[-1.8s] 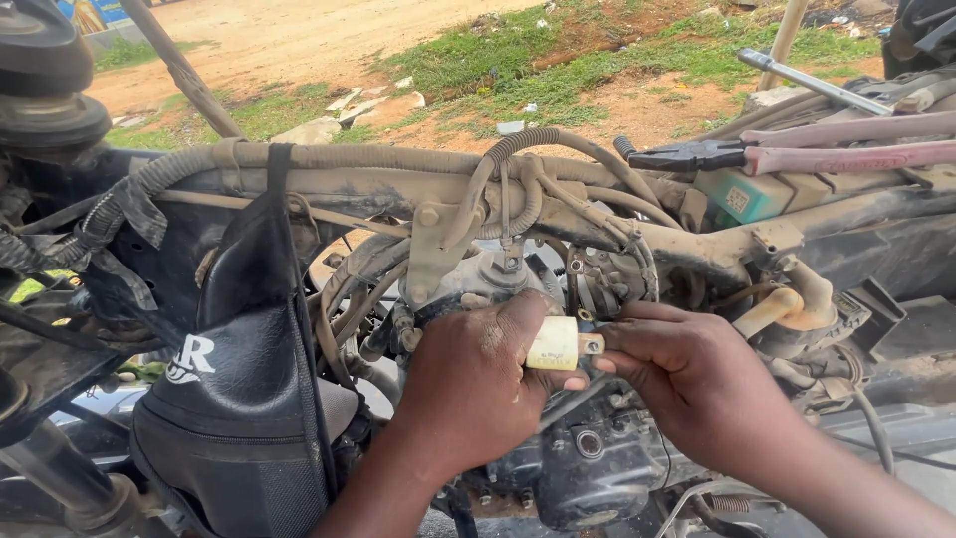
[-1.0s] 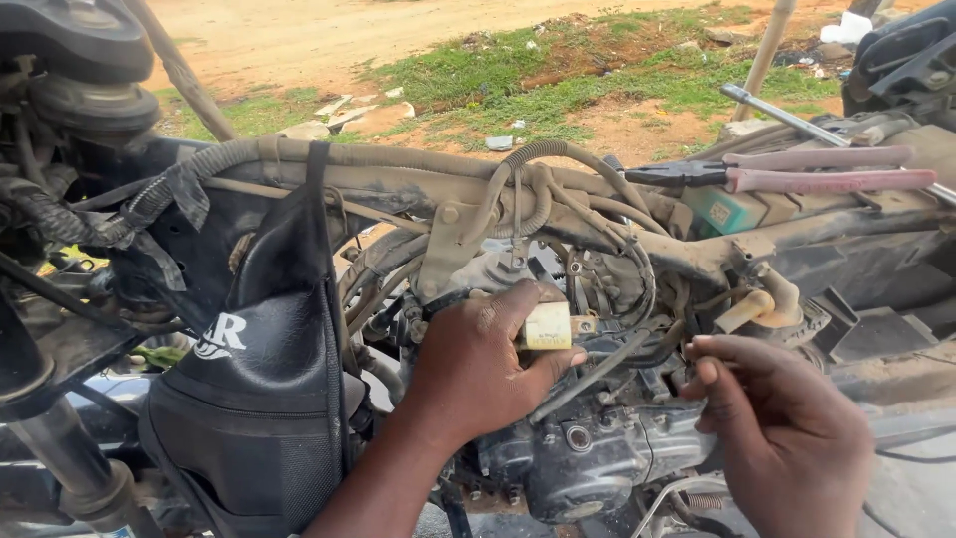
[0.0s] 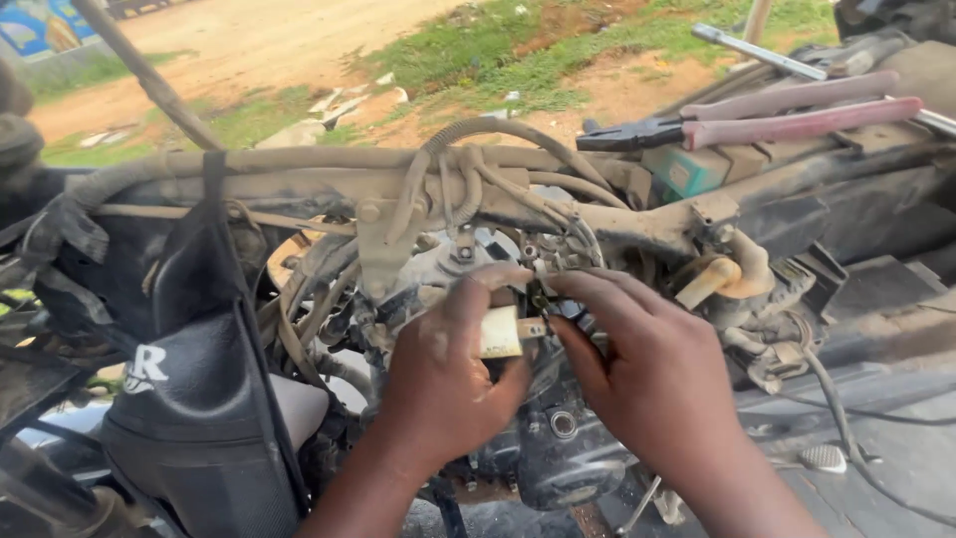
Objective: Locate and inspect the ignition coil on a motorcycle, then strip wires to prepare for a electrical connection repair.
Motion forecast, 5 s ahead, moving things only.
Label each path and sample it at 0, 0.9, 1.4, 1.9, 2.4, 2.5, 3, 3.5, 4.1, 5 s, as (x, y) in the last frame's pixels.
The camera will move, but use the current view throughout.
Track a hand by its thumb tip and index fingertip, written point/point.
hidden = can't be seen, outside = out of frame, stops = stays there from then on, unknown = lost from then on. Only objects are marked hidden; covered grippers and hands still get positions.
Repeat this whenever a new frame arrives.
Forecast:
cream cylindrical ignition coil: (499, 332) (538, 333) (554, 325) (529, 311) (531, 279) (531, 277) (525, 284) (525, 276) (527, 272) (529, 266)
thin wire with ring terminal: (589, 250) (631, 275) (636, 281) (615, 272) (610, 271) (608, 268) (605, 271) (603, 263) (607, 261) (601, 248)
left hand: (532, 350)/(518, 277) (545, 368)/(537, 308) (553, 347)/(565, 296) (533, 330)/(527, 278) (539, 311)/(528, 247) (527, 303)/(515, 254) (516, 316)/(513, 268) (520, 308)/(501, 257) (514, 305)/(497, 257) (524, 317)/(557, 269)
right hand: (566, 317)/(577, 278) (689, 220)/(671, 222) (705, 282)/(693, 275) (625, 381)/(625, 336) (568, 308)/(576, 290) (565, 308)/(578, 294) (565, 300)/(573, 287) (570, 282)/(569, 271) (571, 277)/(566, 265) (585, 312)/(600, 274)

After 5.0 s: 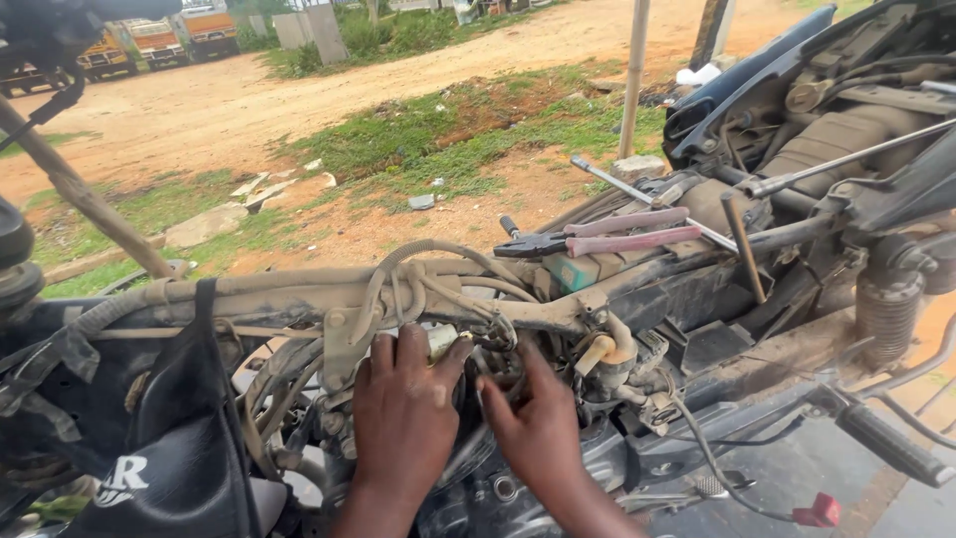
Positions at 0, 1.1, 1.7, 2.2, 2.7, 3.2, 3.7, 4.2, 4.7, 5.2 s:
small metal bolt: hidden (640, 175) (458, 336) (463, 343) (461, 346) (458, 350) (456, 355) hidden hidden hidden
left hand: (440, 383)/(463, 341) (427, 386)/(453, 345) (427, 375)/(454, 340) (426, 374)/(458, 347) (425, 379)/(451, 353) (420, 371)/(419, 335) (414, 374)/(424, 340) stops
right hand: (490, 374)/(499, 342) (651, 169)/(640, 160) (476, 348)/(468, 324) (481, 359)/(467, 335) (474, 361)/(466, 339) (470, 358)/(467, 339) (481, 363)/(462, 334) (481, 368)/(458, 335) (470, 374)/(455, 343) (463, 374)/(467, 359)

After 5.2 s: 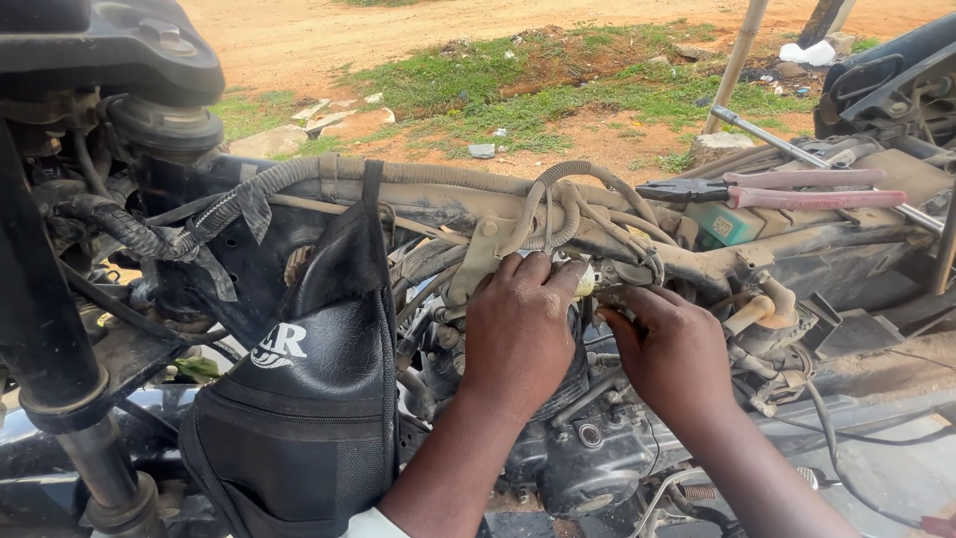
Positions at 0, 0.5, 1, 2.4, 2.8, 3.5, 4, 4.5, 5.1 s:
cream cylindrical ignition coil: (583, 279) (583, 277) (583, 280) (599, 312) hidden hidden hidden (586, 299) (582, 279)
small metal bolt: hidden hidden hidden (619, 331) (626, 327) (618, 319) (615, 312) (624, 300) (601, 283)
left hand: (558, 300)/(575, 265) (558, 298)/(575, 262) (556, 300)/(574, 262) (593, 314)/(607, 309) (593, 310)/(608, 301) (608, 324)/(610, 302) (603, 325)/(608, 299) (562, 326)/(564, 274) (562, 306)/(568, 268)
right hand: (605, 311)/(611, 297) (607, 320)/(607, 305) (596, 321)/(609, 306) (630, 339)/(627, 322) (635, 334)/(634, 313) (628, 329)/(631, 314) (621, 332)/(625, 312) (627, 307)/(646, 298) (610, 292)/(620, 289)

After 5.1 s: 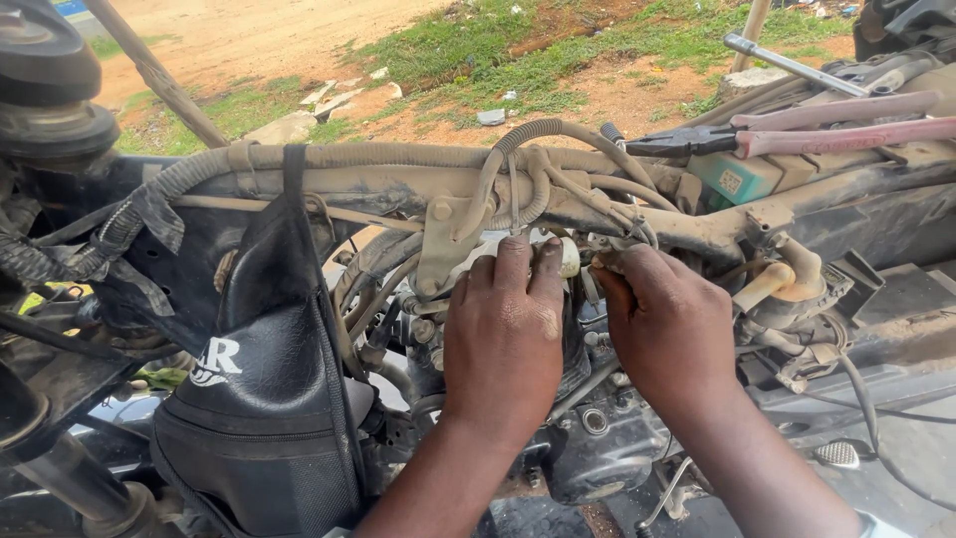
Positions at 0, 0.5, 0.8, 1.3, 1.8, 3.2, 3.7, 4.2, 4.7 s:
cream cylindrical ignition coil: (566, 259) (556, 264) (559, 258) (552, 257) stops
left hand: (545, 291)/(550, 247) (531, 297)/(503, 268) (505, 285)/(509, 254) (498, 282)/(517, 248) (495, 279)/(509, 247) (489, 282)/(510, 245) (489, 288)/(509, 250) stops
right hand: (602, 270)/(613, 266) (607, 278)/(599, 263) (605, 270)/(613, 267) (609, 279)/(612, 263) (612, 277)/(616, 268) (611, 281)/(613, 268) (612, 277)/(614, 262) (615, 278)/(615, 263) (618, 283)/(617, 262)

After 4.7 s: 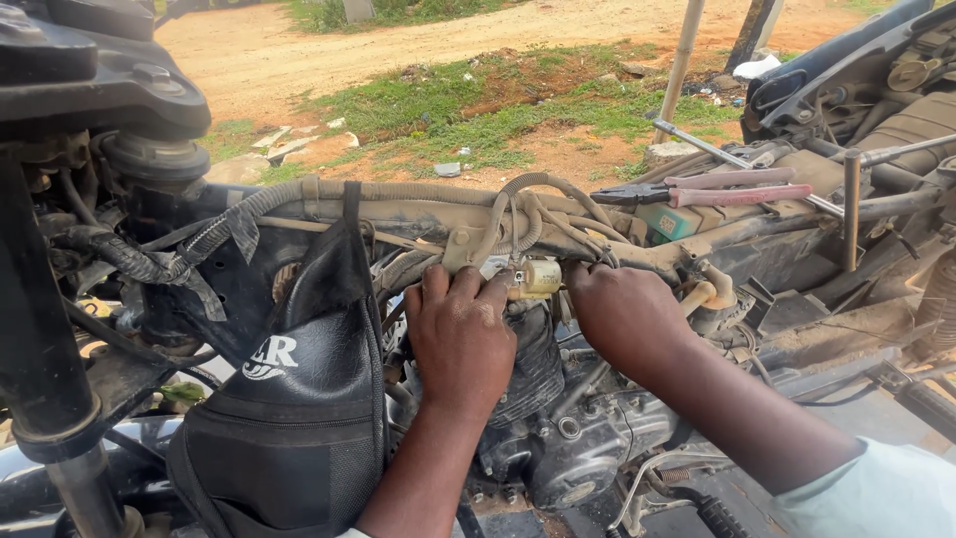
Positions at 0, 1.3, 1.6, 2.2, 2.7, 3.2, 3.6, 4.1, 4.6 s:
cream cylindrical ignition coil: (539, 276) (558, 265) (556, 268) (551, 270) (543, 275) (546, 279) (526, 286) (512, 294) (504, 292)
small metal bolt: hidden hidden hidden hidden hidden (706, 239) (522, 264) (504, 269) (499, 264)
left hand: (491, 306)/(503, 274) (534, 292)/(506, 268) (533, 298)/(505, 275) (509, 288)/(505, 274) (503, 293)/(502, 273) (513, 288)/(498, 286) (509, 281)/(495, 278) (504, 279)/(493, 277) (497, 283)/(490, 267)
right hand: (591, 299)/(588, 283) (581, 304)/(587, 285) (585, 313)/(585, 299) (795, 206)/(797, 199) (795, 196)/(793, 185) (710, 237)/(719, 220) (538, 284)/(532, 265) (543, 303)/(521, 274) (526, 292)/(519, 273)

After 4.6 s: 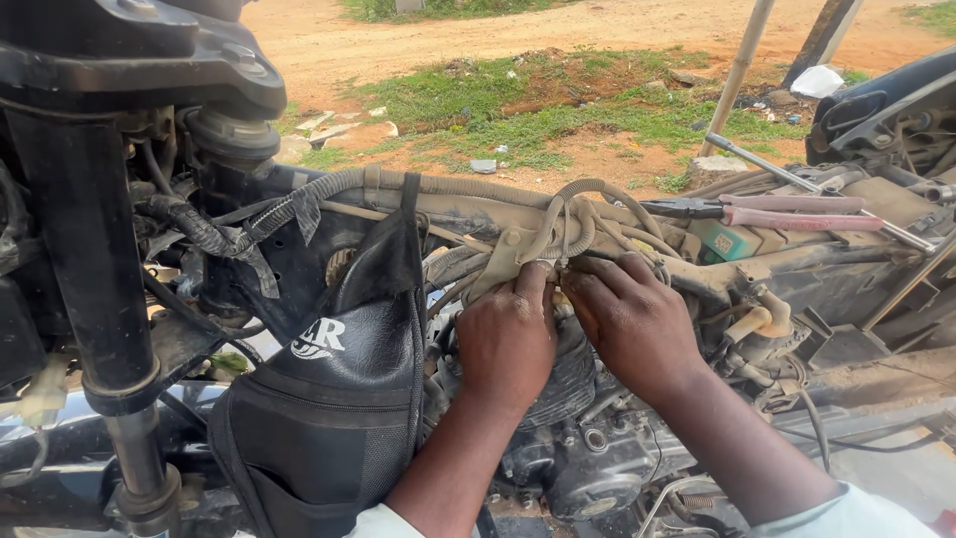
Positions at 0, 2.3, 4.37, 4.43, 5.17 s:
steel T-handle socket wrench: (820, 190) (820, 274) (769, 336) (771, 338) (769, 324)
small metal bolt: (557, 271) (554, 289) stops
left hand: (547, 288)/(541, 272) (824, 364)/(784, 290) (760, 313)/(813, 331) (761, 313)/(815, 333) (614, 272)/(674, 290)
right hand: (575, 302)/(571, 282) outside outside outside (839, 359)/(866, 287)

